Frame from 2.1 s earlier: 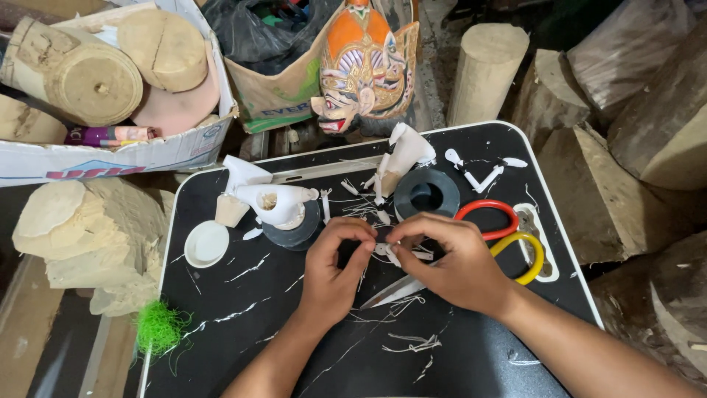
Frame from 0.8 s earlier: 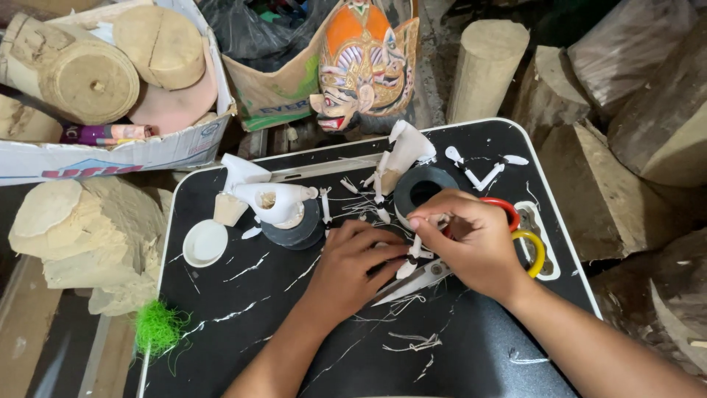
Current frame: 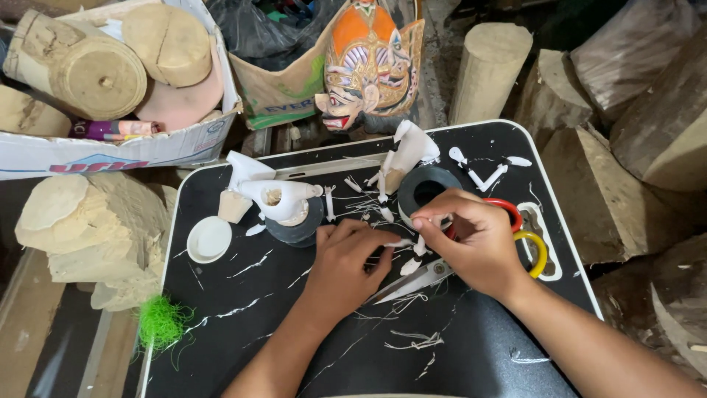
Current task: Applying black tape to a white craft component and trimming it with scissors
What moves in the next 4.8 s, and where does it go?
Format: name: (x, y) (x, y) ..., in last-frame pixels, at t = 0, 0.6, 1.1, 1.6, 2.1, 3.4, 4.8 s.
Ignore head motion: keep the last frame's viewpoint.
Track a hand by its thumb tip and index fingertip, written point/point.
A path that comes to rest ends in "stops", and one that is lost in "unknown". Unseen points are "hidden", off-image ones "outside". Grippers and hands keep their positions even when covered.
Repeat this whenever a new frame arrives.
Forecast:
white jointed puppet arm: (419, 249) (418, 261) (415, 266) (411, 271) (406, 261) stops
small white puppet limb segment: (398, 243) (385, 237) (373, 231) (362, 250) (360, 246) (361, 247) (389, 243)
left hand: (390, 246)/(402, 239) (392, 248)/(386, 211) (377, 238)/(386, 211) (388, 245)/(392, 236) (385, 239)/(387, 233) (386, 240)/(389, 236) (399, 257)/(395, 227)
right hand: (415, 221)/(416, 216) (406, 230)/(406, 226) (403, 235)/(405, 230) (396, 244)/(398, 239) (396, 245)/(394, 233) (396, 238)/(394, 236) (401, 238)/(405, 235)

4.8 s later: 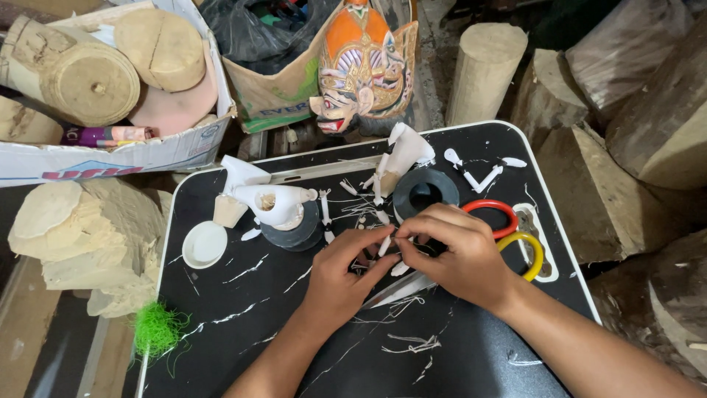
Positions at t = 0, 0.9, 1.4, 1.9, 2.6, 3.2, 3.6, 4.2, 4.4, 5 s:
white jointed puppet arm: (400, 266) (398, 267) (397, 260) (399, 261) (393, 256) (394, 250) (388, 252) (385, 262) (381, 261) (379, 255)
small white puppet limb segment: (384, 245) (386, 244) (383, 237) (388, 242) (381, 249) (388, 248) (383, 250) (381, 262) (379, 257) (375, 252)
left hand: (395, 258)/(390, 228) (392, 257)/(394, 224) (383, 245)/(381, 226) (384, 246)/(388, 232) (374, 243)/(377, 242) (380, 247)/(378, 248) (365, 247)/(373, 239) (369, 249)/(371, 249) (367, 247)/(370, 250) (364, 242)/(367, 247)
right hand: (396, 240)/(399, 237) (395, 238)/(397, 233) (396, 238)/(389, 229) (392, 244)/(386, 233) (386, 259)/(388, 240) (384, 259)/(385, 242) (385, 258)/(387, 245) (379, 274)/(381, 259) (387, 265)/(385, 242) (427, 233)/(425, 212)

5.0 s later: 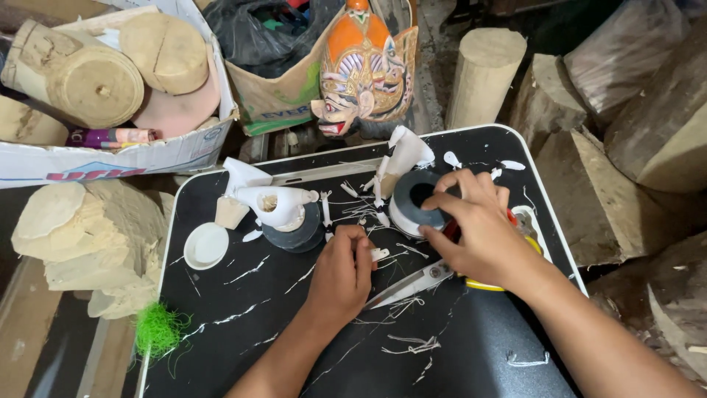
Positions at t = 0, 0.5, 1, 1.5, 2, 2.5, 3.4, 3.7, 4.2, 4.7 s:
dark gray spool of white thread: (420, 202) (411, 185) (425, 180) (458, 183) (458, 180) (455, 177) (455, 173) (455, 173) (443, 176) (433, 181)
white thread strand: hidden hidden hidden (418, 227) (418, 227) (418, 227) (418, 227) (413, 236) (403, 228) (398, 227)
right hand: (427, 234)/(425, 213) (418, 215)/(429, 199) (463, 182)/(448, 189) (475, 144)/(457, 153) (476, 161)/(480, 151) (475, 168)/(487, 164) (426, 226)/(419, 230) (426, 227)/(419, 229) (416, 207)/(420, 207) (408, 211)/(404, 208)

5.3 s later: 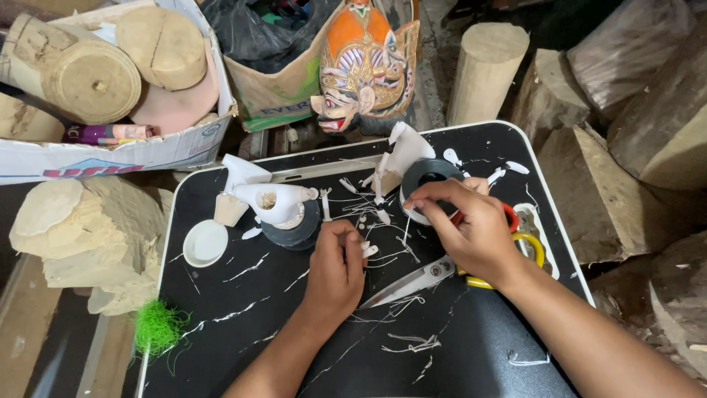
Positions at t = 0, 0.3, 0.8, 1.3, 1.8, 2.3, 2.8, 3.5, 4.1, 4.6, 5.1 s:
white jointed puppet arm: (370, 251) (371, 251) (371, 251) (371, 251) (371, 252) (372, 252) (372, 251) (376, 256) (376, 254) (345, 242) (340, 244)
small white puppet limb segment: (366, 245) (367, 246) (366, 246) (367, 246) (367, 247) (368, 246) (368, 246) (373, 250) (371, 249) (340, 237) (336, 238)
dark gray spool of white thread: (430, 187) (431, 184) (434, 193) (453, 183) (450, 183) (450, 180) (445, 179) (451, 174) (445, 177) stops
white thread strand: (408, 224) (407, 232) (463, 210) (495, 187) (473, 185) (461, 198) (453, 201) (455, 222) (417, 219) (397, 223) (394, 232)
left hand: (351, 233)/(357, 234) (351, 234)/(357, 235) (354, 233)/(357, 234) (355, 234)/(359, 235) (353, 235)/(360, 237) (354, 234)/(359, 237) (357, 235)/(361, 237) (362, 240)/(366, 241) (359, 238)/(364, 237) (323, 228)/(334, 225) (318, 227)/(330, 226)
right hand: (417, 201)/(412, 195) (406, 208)/(397, 207) (464, 186)/(456, 180) (496, 166)/(495, 163) (484, 174)/(482, 170) (468, 189)/(468, 186) (458, 195)/(454, 189) (455, 194)/(453, 189) (426, 205)/(423, 199) (413, 219)/(409, 214) (408, 227)/(403, 222)

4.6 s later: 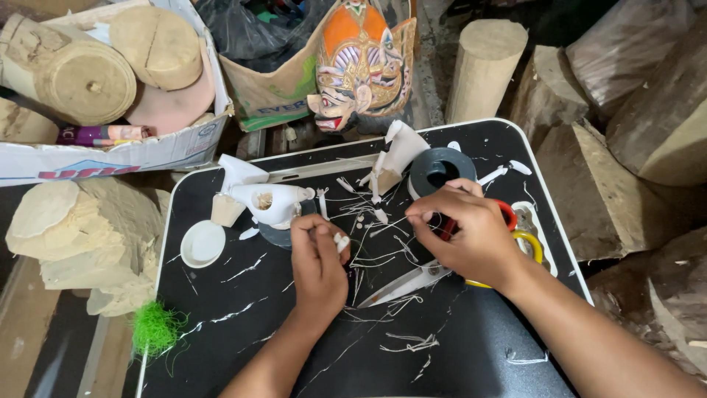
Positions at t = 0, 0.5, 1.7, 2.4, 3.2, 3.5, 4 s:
white jointed puppet arm: (342, 243) (337, 244) (343, 240) (341, 238) (318, 252) (317, 251) (310, 254)
small white puppet limb segment: (337, 238) (333, 239) (339, 234) (337, 234) (312, 245) (311, 246) (303, 247)
white thread strand: (394, 223) (391, 232) (368, 262) (379, 287) (401, 215) (443, 171) (402, 234)
left hand: (320, 229)/(331, 226) (315, 228)/(327, 227) (322, 226)/(334, 226) (318, 224)/(330, 224) (291, 236)/(302, 232) (290, 236)/(302, 233) (282, 240)/(293, 236)
right hand: (410, 219)/(406, 214) (405, 227)/(400, 223) (399, 270)/(370, 277) (388, 282)/(380, 282) (414, 217)/(417, 209) (451, 180)/(451, 176) (463, 184)/(441, 173)

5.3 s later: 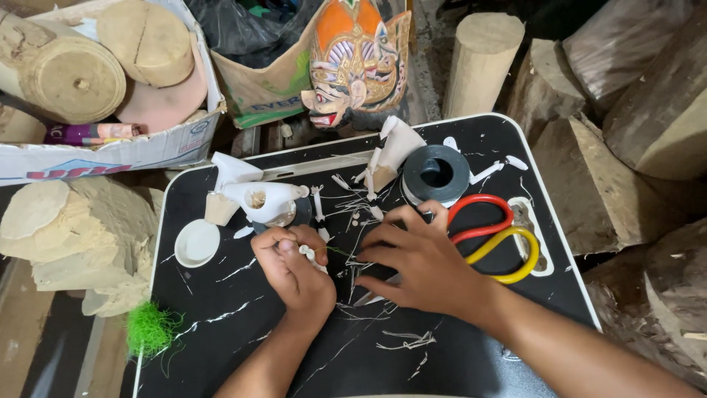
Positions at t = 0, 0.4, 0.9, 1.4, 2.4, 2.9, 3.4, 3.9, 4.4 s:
white jointed puppet arm: (310, 255) (302, 254) (285, 254) (293, 252) (297, 242) (362, 249) stops
small white puppet limb segment: (304, 250) (296, 249) (277, 249) (286, 246) (291, 237) (356, 245) (360, 243) (364, 241) (356, 244)
white thread strand: (362, 263) (359, 261) (370, 254) (387, 253) (389, 244) (385, 239) (376, 242) stops
left hand: (283, 242)/(294, 237) (274, 243)/(286, 237) (253, 244)/(265, 238) (263, 242)/(274, 234) (269, 230)/(282, 225) (341, 234)/(345, 235) (344, 235)/(349, 234) (351, 233)/(354, 231) (337, 235)/(346, 236)
right hand: (352, 278)/(362, 261) (358, 267)/(362, 267) (383, 248)/(373, 246) (386, 251)/(381, 257) (398, 251)/(397, 272) (388, 253)/(381, 259) (374, 256)/(362, 247) (371, 249)/(360, 239) (381, 242)/(370, 224)

